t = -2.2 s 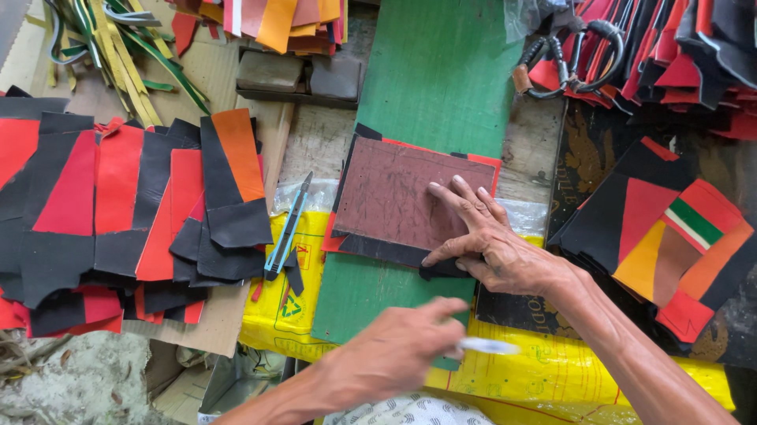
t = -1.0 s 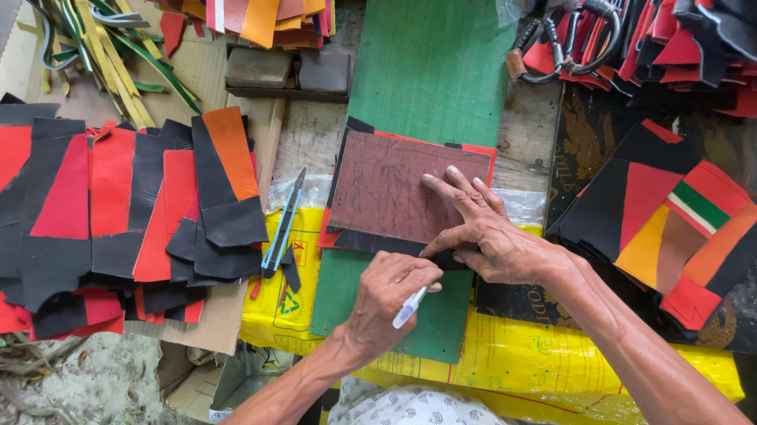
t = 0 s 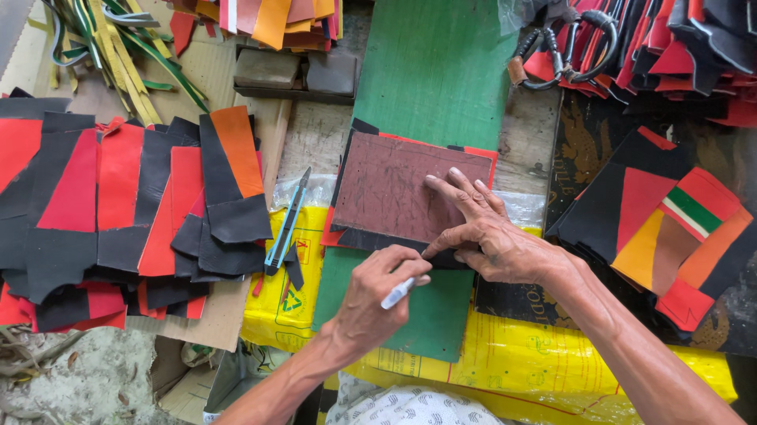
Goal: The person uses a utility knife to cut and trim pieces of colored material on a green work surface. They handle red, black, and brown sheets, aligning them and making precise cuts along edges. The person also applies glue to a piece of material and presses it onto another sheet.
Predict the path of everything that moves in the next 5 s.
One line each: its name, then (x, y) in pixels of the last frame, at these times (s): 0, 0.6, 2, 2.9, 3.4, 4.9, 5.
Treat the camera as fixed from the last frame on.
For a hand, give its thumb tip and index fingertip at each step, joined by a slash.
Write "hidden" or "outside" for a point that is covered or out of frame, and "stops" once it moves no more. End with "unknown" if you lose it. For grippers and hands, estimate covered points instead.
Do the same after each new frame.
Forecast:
white pen: (400, 292) (387, 275) (361, 191) outside (414, 20) stops
brown rectangular template with black edge: (412, 195) (412, 195) (435, 195) (446, 22) (441, 36) stops
left hand: (421, 281)/(427, 267) (405, 272)/(414, 260) (358, 218)/(359, 217) (377, 15)/(380, 3) (358, 97)/(350, 74) (312, 177)/(321, 174) (306, 175)/(315, 159)
right hand: (462, 263)/(423, 255) (462, 262)/(422, 257) (472, 283)/(448, 254) (518, 255)/(511, 236) (503, 238)/(507, 219) (389, 235)/(379, 177) (389, 235)/(380, 175)

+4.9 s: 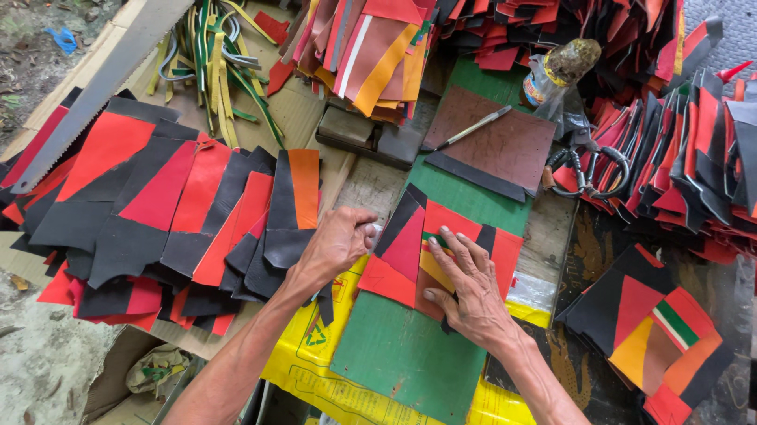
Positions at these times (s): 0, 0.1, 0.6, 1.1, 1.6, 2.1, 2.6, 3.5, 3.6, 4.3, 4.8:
red, crimson and black patchwork piece: (396, 250) (396, 250) (396, 250) (401, 249) (402, 251) (401, 249) (401, 248) (401, 247) (394, 248) (413, 307) (408, 296)
left hand: (367, 227)/(372, 226) (364, 225)/(372, 213) (372, 239)/(381, 216) (385, 249)/(391, 217) (397, 248)/(399, 220) (393, 246)/(396, 219) (391, 247)/(397, 219) (386, 247)/(398, 220) (379, 245)/(390, 221) (395, 328)/(392, 323) (200, 294)/(215, 286)
right hand: (426, 295)/(431, 242) (427, 295)/(432, 241) (427, 297)/(431, 243) (428, 295)/(434, 238) (426, 291)/(431, 238) (426, 291)/(432, 223) (425, 283)/(427, 235) (425, 283)/(428, 239) (426, 282)/(429, 238) (451, 327)/(462, 297) (425, 270)/(423, 237)

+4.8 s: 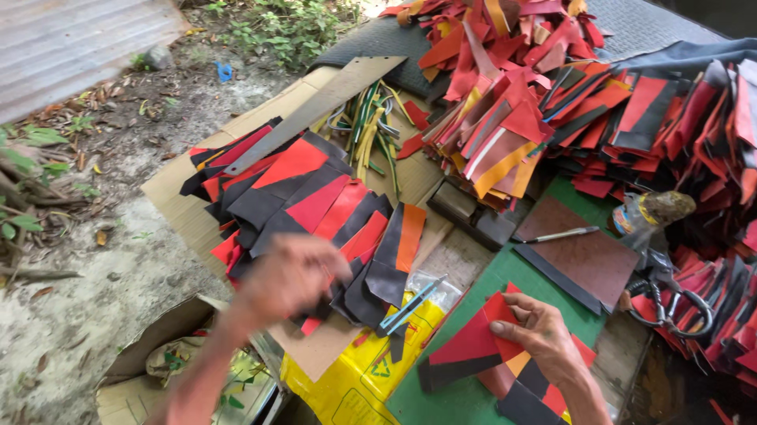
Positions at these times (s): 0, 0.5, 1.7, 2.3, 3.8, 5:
red, crimson and black patchwork piece: (468, 347) (479, 331) (478, 331) (470, 310) hidden hidden
handleless steel saw blade: (317, 106) (327, 95) (479, 268) (476, 351) (483, 346) (481, 347)
left hand: (326, 276)/(338, 273) (263, 155)/(248, 143) outside/(373, 418) outside outside outside
right hand: (497, 326)/(497, 297) (495, 312)/(500, 280) (502, 349)/(529, 316) (487, 331)/(504, 298) (475, 325)/(490, 292) (456, 354)/(490, 290)

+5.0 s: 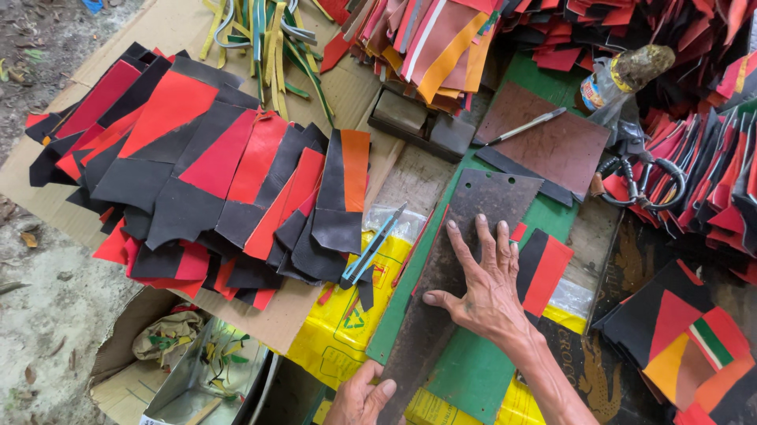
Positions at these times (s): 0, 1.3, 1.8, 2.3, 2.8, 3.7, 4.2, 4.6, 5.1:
handleless steel saw blade: (453, 281) (439, 273) stops
blue utility knife: (371, 248) (382, 234) (399, 201) (418, 182) (410, 166) (418, 167) (416, 232) (433, 225) (436, 229)
left hand: (390, 383)/(395, 375) (388, 255)/(382, 247) (405, 205)/(400, 197) (430, 160)/(425, 167) (425, 169)/(426, 164) (428, 146)/(420, 165) (430, 227)/(432, 226) (450, 215)/(449, 231) (451, 215)/(442, 230)

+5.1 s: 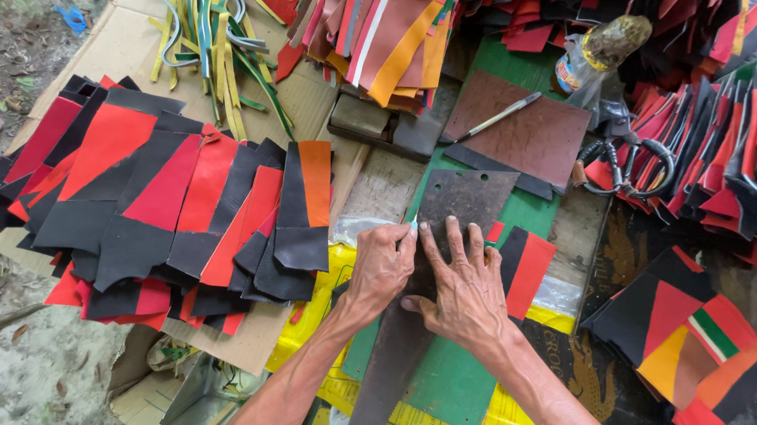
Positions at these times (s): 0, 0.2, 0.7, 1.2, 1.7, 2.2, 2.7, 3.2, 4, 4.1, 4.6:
blue utility knife: (405, 240) (406, 238) (394, 279) (375, 246) (364, 250) stops
green bottle with red nozzle: hidden hidden hidden hidden hidden outside (746, 108) (373, 155) (376, 141) stops
left hand: (416, 226)/(410, 241) (415, 229)/(411, 245) (401, 272)/(399, 281) (382, 246)/(379, 240) (347, 264)/(336, 243) (350, 255)/(342, 239) (478, 242)/(469, 189) (374, 180)/(373, 138) (365, 165)/(374, 133) stops
right hand: (409, 305)/(425, 222) (410, 306)/(424, 221) (410, 303)/(425, 222) (407, 307)/(423, 225) outside outside (730, 91)/(724, 76) (466, 218)/(493, 160) (463, 296)/(485, 254) stops

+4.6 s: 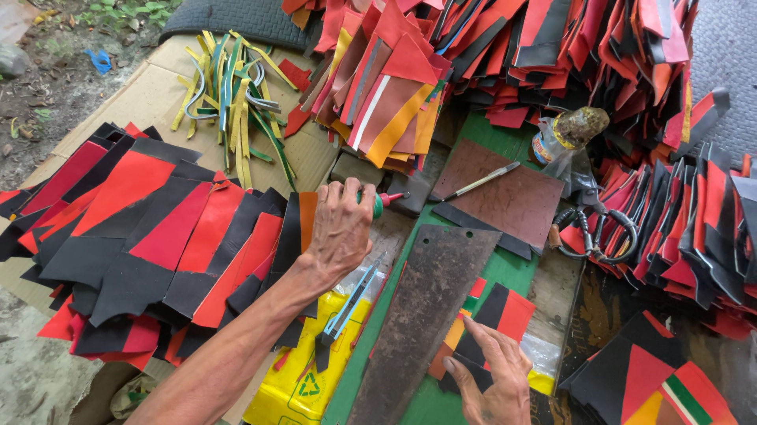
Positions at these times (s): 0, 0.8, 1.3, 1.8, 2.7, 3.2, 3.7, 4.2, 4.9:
blue utility knife: (348, 305) (348, 305) (362, 285) (356, 291) (348, 271) (377, 225) (382, 223) (378, 221) (383, 239)
green bottle with red nozzle: (371, 204) (445, 233) (473, 188) (452, 144) (440, 147) stops
left hand: (359, 226)/(366, 198) (459, 261)/(435, 211) (352, 306)/(352, 282) (353, 303)/(346, 282) (346, 280)/(344, 261) (377, 234)/(382, 212) (380, 231)/(386, 211) (379, 228)/(386, 212) (387, 225)/(386, 231)
right hand: (447, 364)/(469, 321) (432, 269)/(447, 221) (459, 209)/(486, 171) (438, 155)/(459, 125) (432, 161)/(445, 134) (443, 278)/(445, 255) (409, 341)/(412, 294) (399, 351)/(413, 286) (397, 352)/(411, 283)

